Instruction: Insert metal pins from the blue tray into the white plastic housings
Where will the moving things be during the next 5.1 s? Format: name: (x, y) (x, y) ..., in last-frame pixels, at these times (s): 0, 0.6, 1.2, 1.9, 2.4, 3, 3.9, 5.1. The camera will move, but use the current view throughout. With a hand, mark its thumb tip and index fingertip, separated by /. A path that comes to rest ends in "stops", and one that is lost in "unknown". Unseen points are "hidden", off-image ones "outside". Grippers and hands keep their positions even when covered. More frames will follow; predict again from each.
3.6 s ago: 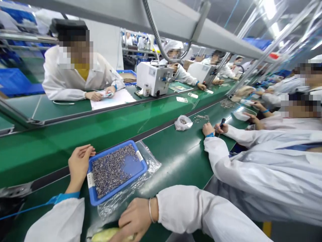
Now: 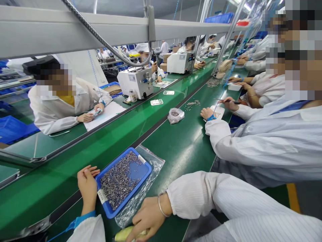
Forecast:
yellow-handled screwdriver: (128, 234) (126, 234) (129, 233) (132, 238) (133, 241) (130, 241) outside (130, 236)
left hand: (88, 169)/(90, 167) (92, 167)/(90, 167) (98, 166)/(93, 165) (98, 166)/(97, 164) (95, 165)/(96, 164) (92, 166)/(97, 167) (98, 166)/(96, 165) (97, 167)/(98, 166)

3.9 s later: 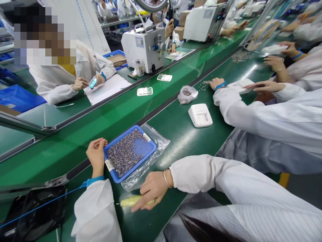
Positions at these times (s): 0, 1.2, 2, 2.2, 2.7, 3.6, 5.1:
right hand: (142, 211)/(133, 211) (141, 205)/(132, 204) (145, 193)/(146, 193) (147, 194)/(146, 195) (144, 201)/(139, 200) (141, 203)/(132, 202) (141, 204)/(132, 205)

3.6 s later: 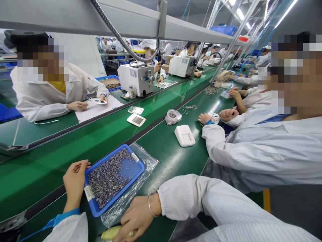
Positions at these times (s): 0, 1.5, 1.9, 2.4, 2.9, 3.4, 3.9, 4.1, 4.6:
yellow-handled screwdriver: (115, 233) (115, 235) (115, 236) (115, 236) (115, 235) (120, 226) (142, 205) (143, 191) (140, 181)
left hand: (88, 161)/(86, 162) (86, 161)/(82, 158) (79, 162)/(80, 159) (84, 161)/(80, 161) (89, 161)/(82, 162) (87, 160)/(87, 160) (124, 172)/(124, 169) (125, 184)/(129, 178) (123, 185)/(131, 181)
right hand: outside outside outside outside outside (126, 236)/(116, 238) (137, 192)/(144, 200) (124, 186)/(132, 183) (124, 187)/(130, 175)

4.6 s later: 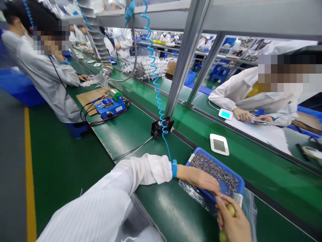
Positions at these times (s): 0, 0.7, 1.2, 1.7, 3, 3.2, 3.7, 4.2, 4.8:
yellow-handled screwdriver: (226, 216) (227, 217) outside outside outside outside outside outside outside
left hand: (211, 190)/(215, 199) (209, 192)/(220, 202) (209, 181)/(227, 187) outside/(217, 236) outside/(216, 241) outside outside outside outside/(216, 241)
right hand: (216, 196)/(218, 195) (217, 201)/(215, 202) outside outside outside (196, 241)/outside (196, 239)/outside (196, 240)/(195, 240) (197, 240)/outside

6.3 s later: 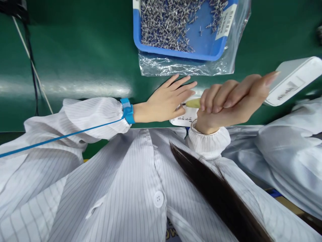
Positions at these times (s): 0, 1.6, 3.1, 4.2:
yellow-handled screwdriver: (197, 104) (188, 109) (234, 64) (224, 63)
white plastic housing: (190, 113) (199, 108) hidden hidden
left hand: (188, 109)/(196, 95) (181, 111)/(199, 93) outside outside
right hand: (285, 69)/(235, 104) (195, 127)/(187, 129) (198, 32)/(196, 40) (192, 33)/(192, 36)

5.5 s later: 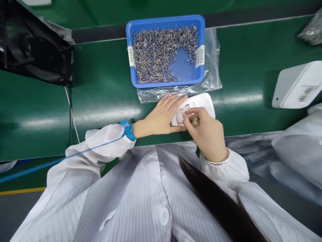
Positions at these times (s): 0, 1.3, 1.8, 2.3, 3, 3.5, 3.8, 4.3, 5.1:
yellow-handled screwdriver: (195, 121) (191, 118) (194, 121) (187, 114) (187, 114) (183, 116) (182, 119) (225, 87) (225, 76)
white plastic housing: (194, 110) (196, 113) (195, 118) (188, 120) (188, 120) (189, 119) (195, 118) (204, 121) outside
left hand: (186, 130)/(189, 98) (182, 131)/(191, 102) (181, 120)/(191, 105) (183, 118)/(190, 106) (179, 118)/(189, 106) (182, 122)/(190, 105) (181, 120)/(188, 104) (196, 136)/(210, 109) (124, 27)/(117, 0)
right hand: (184, 117)/(186, 113) (182, 114)/(186, 115) (185, 114)/(186, 114) (234, 83)/(211, 105) (245, 88)/(209, 106) (175, 105)/(172, 116) (169, 124)/(171, 132) (203, 61)/(202, 79) (188, 61)/(186, 64)

